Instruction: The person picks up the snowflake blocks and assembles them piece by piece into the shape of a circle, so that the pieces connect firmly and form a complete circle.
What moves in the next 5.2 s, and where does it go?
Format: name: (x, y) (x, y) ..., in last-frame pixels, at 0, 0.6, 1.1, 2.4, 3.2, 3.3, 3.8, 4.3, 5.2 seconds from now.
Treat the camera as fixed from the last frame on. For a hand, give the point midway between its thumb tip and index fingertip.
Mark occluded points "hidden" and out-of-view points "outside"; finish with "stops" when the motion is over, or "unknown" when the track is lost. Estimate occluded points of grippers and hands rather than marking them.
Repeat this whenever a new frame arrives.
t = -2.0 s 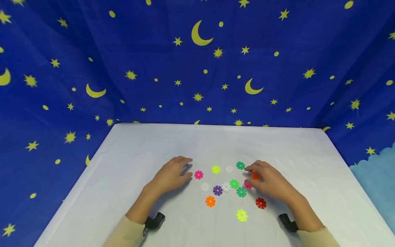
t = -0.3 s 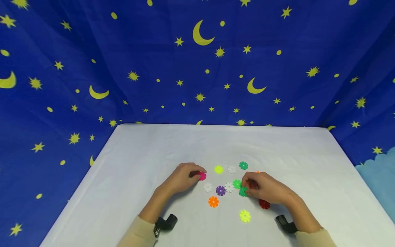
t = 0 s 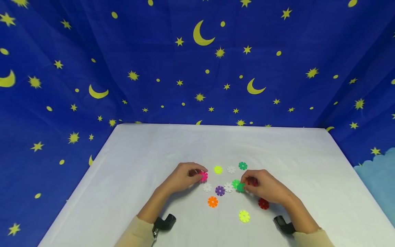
pink snowflake block: (204, 177) (211, 178) (214, 181) (218, 188) (215, 192) (215, 191) (216, 190) (214, 189) (213, 182)
teal snowflake block: (241, 187) (236, 183) (231, 182) (225, 186) (221, 189) (221, 189) (222, 186) stops
left hand: (203, 175) (210, 178) (213, 180) (217, 185) (217, 187) (217, 186) (217, 184) stops
right hand: (241, 187) (237, 183) (231, 185) (225, 188) (221, 191) (220, 191) (224, 188) (225, 189) (229, 185)

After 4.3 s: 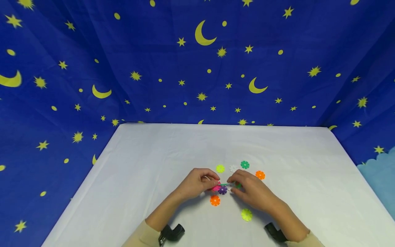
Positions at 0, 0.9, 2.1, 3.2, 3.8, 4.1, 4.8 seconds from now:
pink snowflake block: (216, 187) (215, 180) (215, 180) (215, 181) (216, 182) (217, 178) (215, 172)
left hand: (217, 183) (216, 181) (215, 181) (216, 183) (216, 183) (217, 179) (212, 172)
right hand: (227, 187) (231, 184) (230, 180) (229, 182) stops

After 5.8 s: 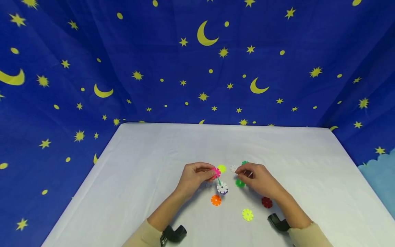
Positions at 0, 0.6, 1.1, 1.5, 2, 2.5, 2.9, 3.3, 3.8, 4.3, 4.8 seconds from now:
pink snowflake block: (216, 173) (218, 177) (219, 178) (220, 180) (222, 183) (222, 185) (223, 187) stops
teal snowflake block: (219, 181) (220, 185) (220, 187) (220, 189) (222, 191) (222, 193) (221, 196) (221, 197) (219, 199) (219, 198) (221, 196)
white snowflake block: (222, 188) (221, 193) (221, 194) (221, 197) (221, 199) (222, 201) (221, 203) (219, 205) (217, 207) (217, 205) (221, 203)
bright green snowflake block: (240, 183) (242, 183) (238, 179) (236, 176) (231, 177) (229, 179) (228, 181) (228, 183) (227, 186) (227, 184) (227, 180)
left hand: (214, 171) (216, 175) (217, 177) (218, 177) (219, 180) (221, 182) (221, 183) (222, 185) (221, 187) (222, 185) (222, 183)
right hand: (236, 176) (239, 184) (236, 179) (235, 176) (230, 179) (228, 181) (228, 183) (227, 185) (227, 187) (226, 186) (227, 180)

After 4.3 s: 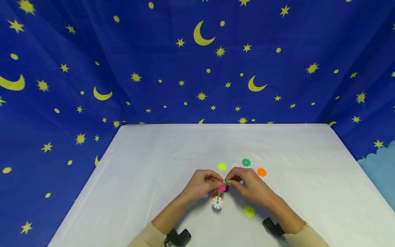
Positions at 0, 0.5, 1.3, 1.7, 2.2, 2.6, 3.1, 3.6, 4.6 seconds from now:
purple snowflake block: (227, 189) (227, 189) (227, 189) (227, 189) (227, 190) (230, 185) (232, 176) (232, 175) (229, 178)
right hand: (225, 184) (227, 178) (225, 185) (223, 188) (227, 191) (229, 182) (232, 172) (232, 172) (229, 176)

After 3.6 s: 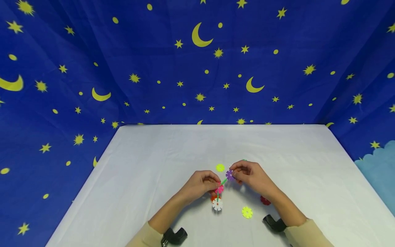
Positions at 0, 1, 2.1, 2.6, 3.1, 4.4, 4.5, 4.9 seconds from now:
pink snowflake block: (220, 189) (220, 190) (217, 195) stops
teal snowflake block: (218, 197) (219, 198) (220, 205) stops
white snowflake block: (217, 204) (218, 206) (223, 213) stops
bright green snowflake block: (225, 182) (224, 183) (220, 187) stops
purple snowflake block: (230, 175) (227, 178) (225, 181) (223, 181) (223, 179) (224, 181) stops
pink snowflake block: (253, 180) (253, 180) (253, 180) (253, 180) (253, 180) (247, 181) (246, 180) (238, 178)
right hand: (230, 172) (227, 177) (228, 174) (242, 171) (249, 175) (247, 180) (244, 180) (238, 177)

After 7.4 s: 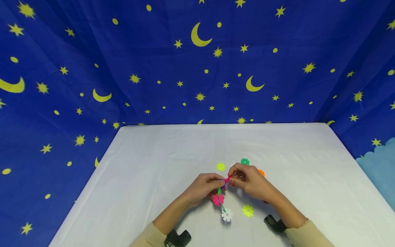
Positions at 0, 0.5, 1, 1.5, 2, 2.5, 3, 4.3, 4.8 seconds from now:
teal snowflake block: (223, 208) (226, 209) (227, 210) (226, 209) (225, 209) (223, 208) (219, 207) (209, 202) (209, 204)
white snowflake block: (227, 215) (232, 216) (232, 216) (231, 215) (231, 215) (228, 215) (224, 214) (210, 209) (210, 212)
orange snowflake block: (261, 173) (261, 173) (261, 173) (261, 173) (261, 173) (260, 174) (260, 176) (239, 177) (233, 181)
left hand: (225, 184) (226, 183) (226, 183) (225, 182) (225, 183) (225, 182) (224, 180) (218, 178) (220, 180)
right hand: (228, 180) (228, 181) (232, 172) (244, 166) (252, 167) (257, 175) (258, 175) (237, 174) (231, 177)

